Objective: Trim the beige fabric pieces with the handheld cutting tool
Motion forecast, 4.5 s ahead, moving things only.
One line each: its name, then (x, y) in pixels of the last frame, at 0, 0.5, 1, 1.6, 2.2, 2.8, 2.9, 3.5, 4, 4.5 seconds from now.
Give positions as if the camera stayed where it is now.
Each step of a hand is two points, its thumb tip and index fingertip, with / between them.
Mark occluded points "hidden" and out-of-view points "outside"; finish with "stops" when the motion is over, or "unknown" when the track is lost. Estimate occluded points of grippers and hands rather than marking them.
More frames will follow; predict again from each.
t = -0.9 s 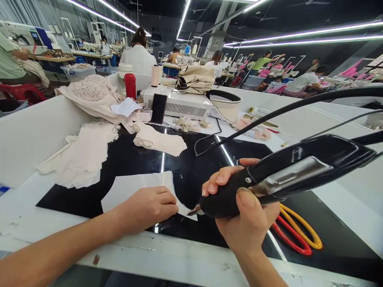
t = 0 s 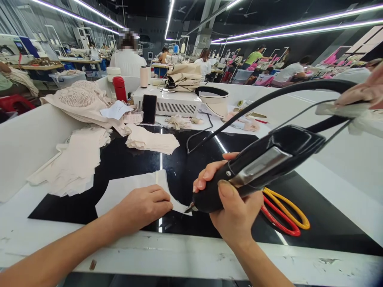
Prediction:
black handheld electric cutting tool: (257, 167) (250, 152) (236, 146) (222, 147) (218, 152) (220, 153) (219, 154) (215, 157) (232, 150) (241, 158)
beige fabric piece: (136, 190) (158, 189) (156, 211) (152, 213) (151, 214) (150, 213) (150, 213) (149, 214) (149, 218) (154, 206)
left hand: (167, 206)/(171, 209) (153, 196)/(158, 198) (167, 197)/(175, 187) (167, 208)/(172, 193) (167, 208)/(168, 197) (166, 208)/(168, 196) (166, 209)/(169, 196) (164, 208)/(173, 195) (157, 199)/(161, 199) (154, 193)/(162, 202)
right hand: (216, 176)/(224, 159) (219, 155)/(227, 151) (207, 149)/(214, 149) (198, 152)/(206, 149) (194, 157)/(202, 156) (192, 161)/(201, 158) (191, 161)/(200, 159) (188, 166)/(198, 163) (197, 162)/(216, 152) (204, 164)/(215, 163)

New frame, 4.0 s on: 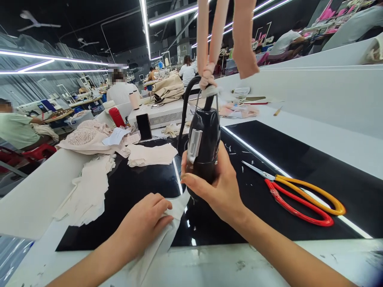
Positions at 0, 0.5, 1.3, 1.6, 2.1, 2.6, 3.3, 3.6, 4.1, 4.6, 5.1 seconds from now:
black handheld electric cutting tool: (202, 151) (215, 157) (252, 169) (263, 155) (218, 133) (217, 138) (222, 142) (232, 141) (226, 145) (233, 145) (224, 152)
beige fabric piece: (162, 235) (163, 221) (161, 225) (162, 228) (167, 227) stops
left hand: (166, 214)/(170, 212) (160, 208)/(170, 215) (166, 197)/(173, 200) (164, 200)/(174, 200) (167, 201)/(176, 201) (165, 201)/(175, 201) (164, 202)/(175, 203) (165, 206)/(179, 206) (167, 210)/(178, 211) (165, 209)/(177, 213) (163, 208)/(176, 212)
right hand: (173, 169)/(192, 156) (181, 170)/(193, 166) (197, 186)/(200, 166) (195, 175)/(199, 156) (163, 149)/(173, 140) (162, 151)/(173, 142) (168, 154)/(179, 145) (172, 155)/(184, 144) (170, 159)/(180, 148) (173, 161)/(182, 150) (173, 165)/(184, 153)

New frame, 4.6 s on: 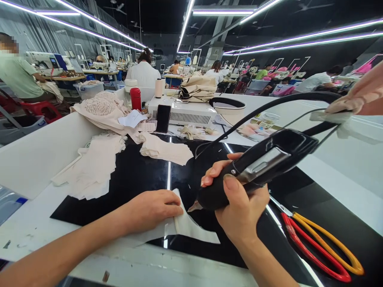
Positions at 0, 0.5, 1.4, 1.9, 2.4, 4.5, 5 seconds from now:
black handheld electric cutting tool: (259, 167) (254, 173) (322, 206) (318, 201) (303, 196) (313, 161) (313, 161)
beige fabric piece: (166, 226) (166, 225) (157, 209) (157, 208) (159, 213) (165, 146) (167, 151)
left hand: (168, 208)/(180, 215) (166, 206)/(179, 214) (167, 216)/(184, 224) (164, 217)/(183, 226) (168, 223)/(189, 233) (161, 129)/(158, 126) (155, 141)/(152, 137)
right hand: (218, 169)/(227, 159) (217, 174)/(225, 163) (257, 204)/(259, 185) (248, 195)/(256, 180) (228, 187)/(243, 184) (182, 140)/(178, 142) (182, 144)/(181, 140)

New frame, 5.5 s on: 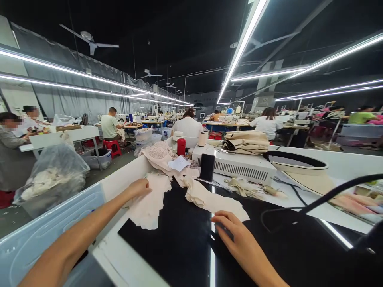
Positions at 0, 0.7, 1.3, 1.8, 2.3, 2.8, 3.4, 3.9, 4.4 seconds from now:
beige fabric piece: (150, 199) (150, 199) (150, 198) (187, 224) (199, 257) (199, 257) (193, 259) (212, 263) (195, 255)
right hand: (217, 222)/(209, 221) (200, 246)/(191, 253) (199, 246)/(192, 253) unknown

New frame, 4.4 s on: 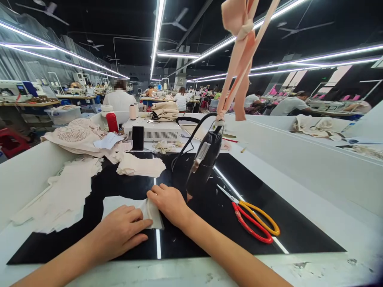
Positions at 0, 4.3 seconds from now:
right hand: (154, 196)/(151, 198) (227, 217)/(229, 206)

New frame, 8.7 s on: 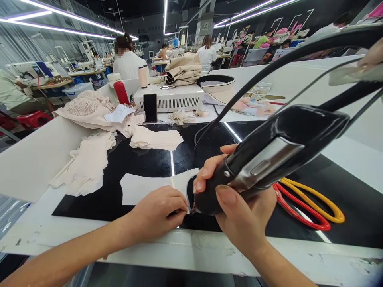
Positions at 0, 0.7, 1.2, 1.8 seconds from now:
black handheld electric cutting tool: (269, 159) (264, 161) stops
left hand: (182, 208)/(188, 218) (182, 208)/(188, 218) (184, 203)/(185, 208) (185, 205)/(188, 212)
right hand: (217, 183)/(224, 154) (213, 185)/(222, 164) (206, 186)/(220, 167) (208, 186)/(220, 168)

